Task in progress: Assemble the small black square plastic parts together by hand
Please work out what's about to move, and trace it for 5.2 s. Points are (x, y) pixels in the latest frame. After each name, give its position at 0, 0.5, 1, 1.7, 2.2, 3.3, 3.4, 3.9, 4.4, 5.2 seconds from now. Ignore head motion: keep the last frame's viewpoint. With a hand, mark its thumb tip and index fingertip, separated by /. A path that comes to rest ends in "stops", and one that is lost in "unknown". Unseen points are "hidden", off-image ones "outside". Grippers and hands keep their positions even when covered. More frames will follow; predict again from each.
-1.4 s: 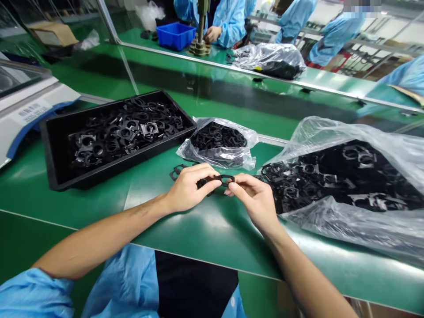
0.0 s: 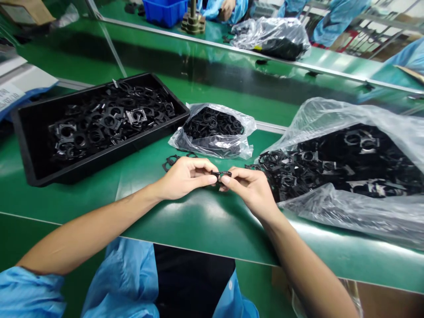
left hand: (220, 180)/(218, 178) (223, 179)/(217, 176) (222, 183)/(216, 179) (222, 173)/(217, 172) (221, 174)/(216, 167) (222, 169)/(213, 167) (222, 170)/(213, 169) (223, 173)/(214, 176) (224, 173)/(212, 176) (223, 175)/(216, 174)
right hand: (218, 175)/(224, 189) (219, 178)/(221, 179) (218, 178)/(223, 180) (223, 174)/(223, 172) (222, 170)/(222, 168) (221, 174)/(218, 174) (222, 174)/(218, 174) (222, 173)/(225, 183) (223, 173)/(223, 183) (223, 172)/(226, 188)

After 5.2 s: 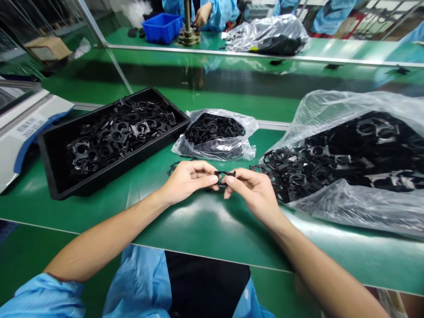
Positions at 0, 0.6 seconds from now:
right hand: (222, 175)/(228, 191) (222, 179)/(224, 179)

